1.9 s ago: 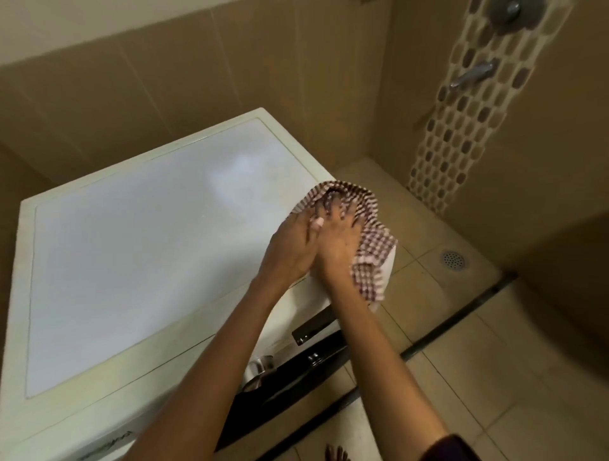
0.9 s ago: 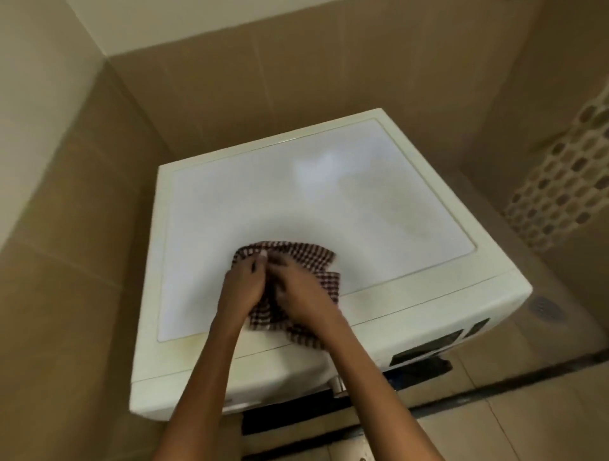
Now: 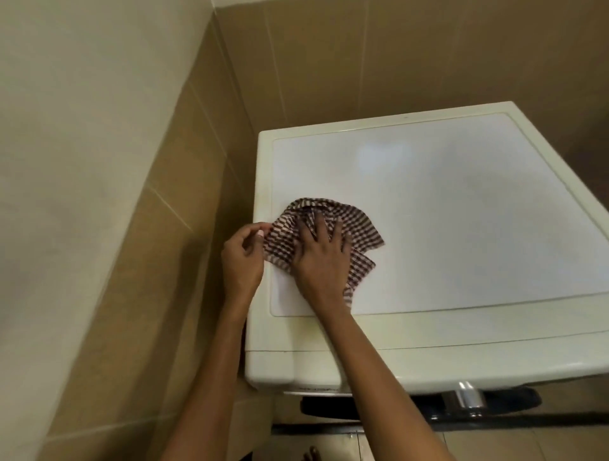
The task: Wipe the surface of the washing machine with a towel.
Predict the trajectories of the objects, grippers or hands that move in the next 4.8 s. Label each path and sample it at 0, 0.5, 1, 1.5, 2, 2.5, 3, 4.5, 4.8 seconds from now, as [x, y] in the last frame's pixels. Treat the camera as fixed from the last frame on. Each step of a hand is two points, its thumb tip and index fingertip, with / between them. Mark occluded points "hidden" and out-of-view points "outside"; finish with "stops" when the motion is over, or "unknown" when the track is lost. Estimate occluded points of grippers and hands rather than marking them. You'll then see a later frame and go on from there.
maroon and white checkered towel: [322, 242] [285, 218] [333, 212] [311, 252] [466, 232] [505, 234] [582, 233] [365, 190] [317, 200]
left hand: [259, 233]/[270, 225] [241, 228]/[248, 216] [289, 215]/[291, 199] [290, 203]/[295, 191] [337, 218]/[342, 206] [432, 234]/[440, 224] [518, 237]/[527, 220] [264, 184]/[244, 180] [265, 200]/[250, 192]
right hand: [297, 243]/[301, 223] [254, 219]/[256, 202] [309, 212]/[311, 192] [287, 258]/[281, 236] [443, 233]/[443, 218] [483, 233]/[477, 214] [557, 224]/[567, 211] [348, 197]/[344, 183] [298, 215]/[289, 207]

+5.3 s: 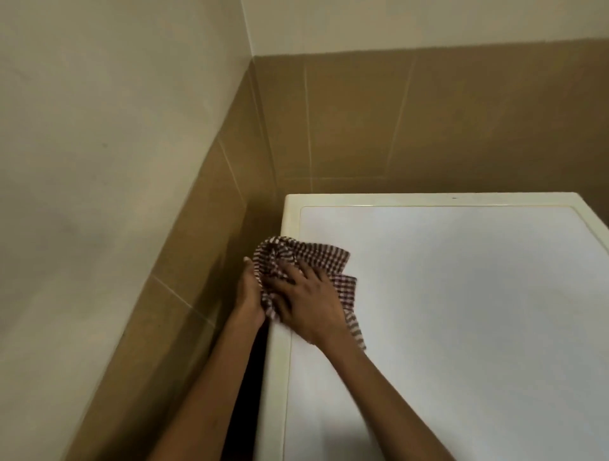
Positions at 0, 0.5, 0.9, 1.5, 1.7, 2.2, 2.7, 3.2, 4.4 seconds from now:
maroon and white checkered towel: [304, 280] [304, 223] [400, 206] [387, 240] [464, 225] [446, 229] [555, 207] [579, 246] outside
left hand: [252, 260]/[278, 260] [279, 232]/[282, 225] [317, 218]/[323, 212] [385, 225]/[372, 211] [466, 218]/[451, 202] [439, 224]/[418, 215] [559, 195]/[537, 181] [585, 238]/[569, 218] outside
right hand: [274, 296]/[268, 285] [278, 232]/[270, 217] [385, 202]/[384, 188] [373, 257]/[371, 222] [454, 236]/[450, 205] [440, 242]/[427, 215] [547, 214]/[546, 189] [570, 253]/[571, 228] outside

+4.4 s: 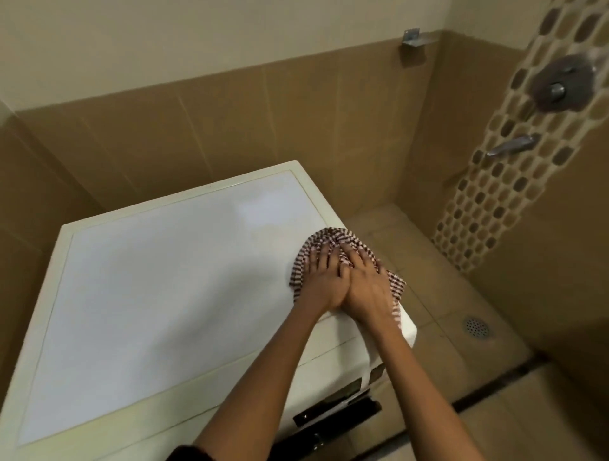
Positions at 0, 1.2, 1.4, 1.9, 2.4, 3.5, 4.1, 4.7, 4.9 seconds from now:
maroon and white checkered towel: [344, 271] [378, 307] [381, 297] [345, 245] [313, 198] [303, 182] [340, 211] [419, 137] [452, 86]
left hand: [340, 262]/[333, 244] [388, 301]/[377, 274] [388, 277]/[382, 257] [349, 228]/[346, 217] [314, 182]/[316, 176] [307, 154]/[305, 164] [334, 189]/[334, 204] [401, 118]/[409, 130] [428, 47]/[439, 48]
right hand: [333, 286]/[332, 258] [364, 326]/[364, 312] [379, 294]/[380, 279] [349, 239]/[349, 235] [316, 191]/[316, 195] [304, 163]/[303, 166] [339, 198]/[339, 199] [424, 113]/[422, 107] [459, 64]/[459, 46]

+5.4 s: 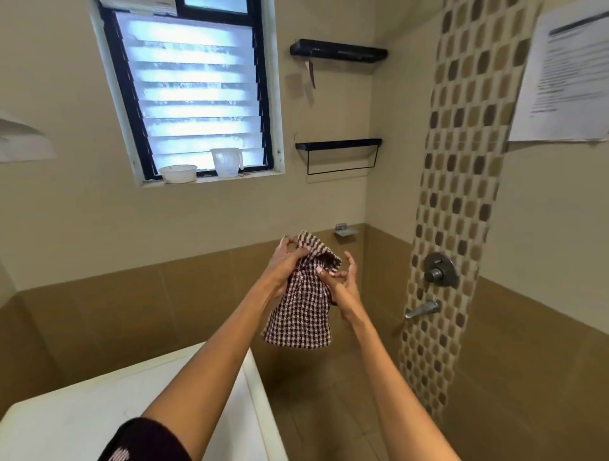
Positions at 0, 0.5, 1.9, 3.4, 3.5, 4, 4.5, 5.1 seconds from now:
maroon and white checkered towel: [303, 295] [277, 312] [240, 312] [182, 310] [193, 319] [194, 349] [210, 341] [227, 305]
left hand: [309, 252]/[307, 245] [256, 250]/[248, 233] [167, 269]/[165, 267] [173, 236]/[161, 223] [164, 248]/[151, 236] [152, 294]/[158, 303] [180, 322]/[184, 303] [193, 282]/[194, 282]
right hand: [312, 267]/[342, 251] [303, 289]/[301, 283] [323, 268]/[311, 263] [236, 272]/[237, 259] [237, 263]/[233, 252] [207, 324]/[203, 328] [234, 310]/[228, 317] [262, 281]/[262, 271]

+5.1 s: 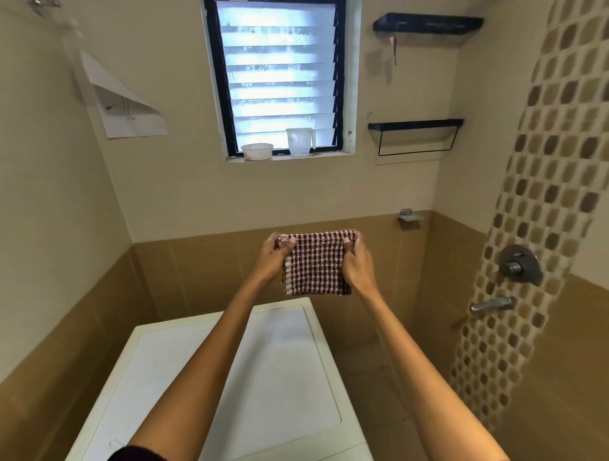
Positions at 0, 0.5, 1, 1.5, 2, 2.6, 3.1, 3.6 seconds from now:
maroon and white checkered towel: [318, 262] [319, 260] [334, 274] [416, 254] [462, 210] [428, 165] [419, 119] [397, 115]
left hand: [293, 238]/[291, 240] [296, 227]/[289, 226] [311, 240]/[308, 244] [396, 250]/[402, 236] [446, 206]/[446, 199] [418, 163]/[420, 158] [407, 118]/[410, 111] [389, 112]/[391, 112]
right hand: [350, 245]/[348, 237] [354, 238]/[350, 239] [346, 254]/[357, 261] [439, 249]/[433, 239] [481, 207]/[473, 202] [440, 160]/[437, 157] [431, 114]/[428, 112] [412, 109]/[408, 109]

